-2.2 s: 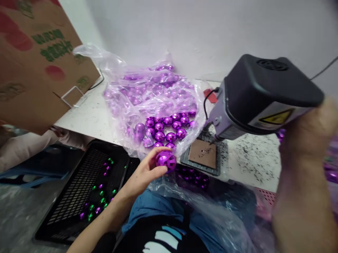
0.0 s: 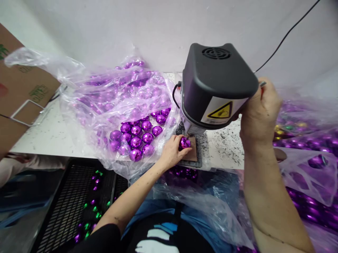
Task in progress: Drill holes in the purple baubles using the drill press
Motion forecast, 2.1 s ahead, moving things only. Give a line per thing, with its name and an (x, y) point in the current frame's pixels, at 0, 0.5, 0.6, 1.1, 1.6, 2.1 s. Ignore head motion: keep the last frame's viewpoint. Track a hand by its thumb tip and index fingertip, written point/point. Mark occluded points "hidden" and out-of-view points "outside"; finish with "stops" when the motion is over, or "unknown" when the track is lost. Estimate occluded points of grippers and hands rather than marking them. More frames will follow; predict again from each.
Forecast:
drill press lever with red grip: (261, 88) (262, 90) (265, 96) (249, 142) (240, 149) (235, 153)
right hand: (252, 80)/(242, 95) (245, 80)/(240, 96) (244, 86)/(240, 98) (232, 137)/(232, 132) (226, 141)/(220, 144) (222, 143)/(220, 139)

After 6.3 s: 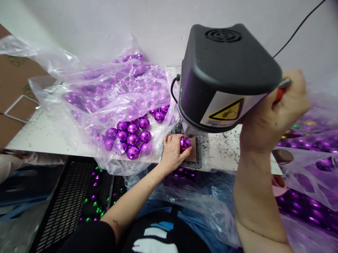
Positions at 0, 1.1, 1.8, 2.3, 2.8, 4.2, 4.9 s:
shiny purple bauble: (185, 143) (185, 144) (186, 145) (177, 176) hidden hidden hidden
shiny purple bauble: (145, 136) (145, 136) (145, 136) (145, 136) (147, 134) (185, 144) (186, 143)
drill press lever with red grip: (279, 92) (241, 158) (250, 142) hidden hidden (283, 97) (252, 150)
left hand: (189, 147)/(186, 138) (190, 148)/(185, 138) (190, 148)/(186, 138) (183, 184)/(182, 164) (150, 136)/(146, 130) (188, 149)/(186, 138) (190, 147)/(186, 139)
right hand: (280, 75)/(255, 97) (229, 145)/(222, 144) (238, 140)/(225, 138) unknown

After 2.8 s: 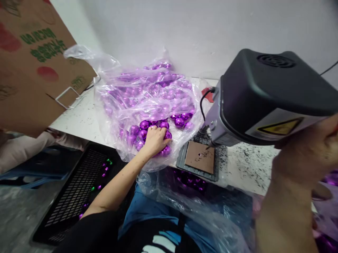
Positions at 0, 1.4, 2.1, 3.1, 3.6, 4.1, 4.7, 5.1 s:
shiny purple bauble: (167, 136) (203, 152) (205, 152) (204, 153) (203, 154) hidden hidden hidden
shiny purple bauble: (165, 150) (165, 150) (165, 150) (165, 150) (165, 150) (167, 153) (185, 153) (196, 152)
drill press lever with red grip: hidden outside (292, 169) (271, 172) (335, 131) (337, 126) outside outside
left hand: (170, 138)/(167, 132) (206, 158)/(205, 147) (209, 157)/(205, 148) (209, 158)/(205, 148) (208, 160)/(204, 149) (174, 157)/(176, 150) (187, 157)/(187, 142) (201, 156)/(199, 145)

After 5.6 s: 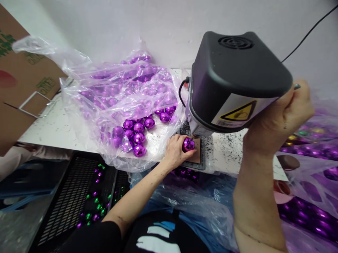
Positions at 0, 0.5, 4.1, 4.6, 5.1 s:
shiny purple bauble: (139, 150) (139, 150) (187, 143) (190, 144) (189, 144)
drill press lever with red grip: (292, 91) (264, 145) hidden hidden hidden
right hand: (296, 79)/(260, 97) (258, 136)/(253, 133) unknown

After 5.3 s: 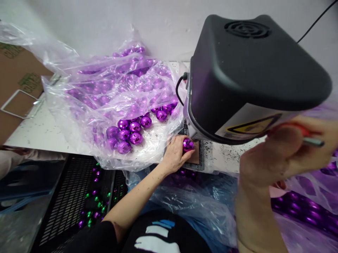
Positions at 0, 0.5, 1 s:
drill press lever with red grip: (292, 131) (253, 162) (246, 163)
right hand: (292, 127)/(269, 119) (245, 157)/(247, 143) (236, 158)/(232, 150)

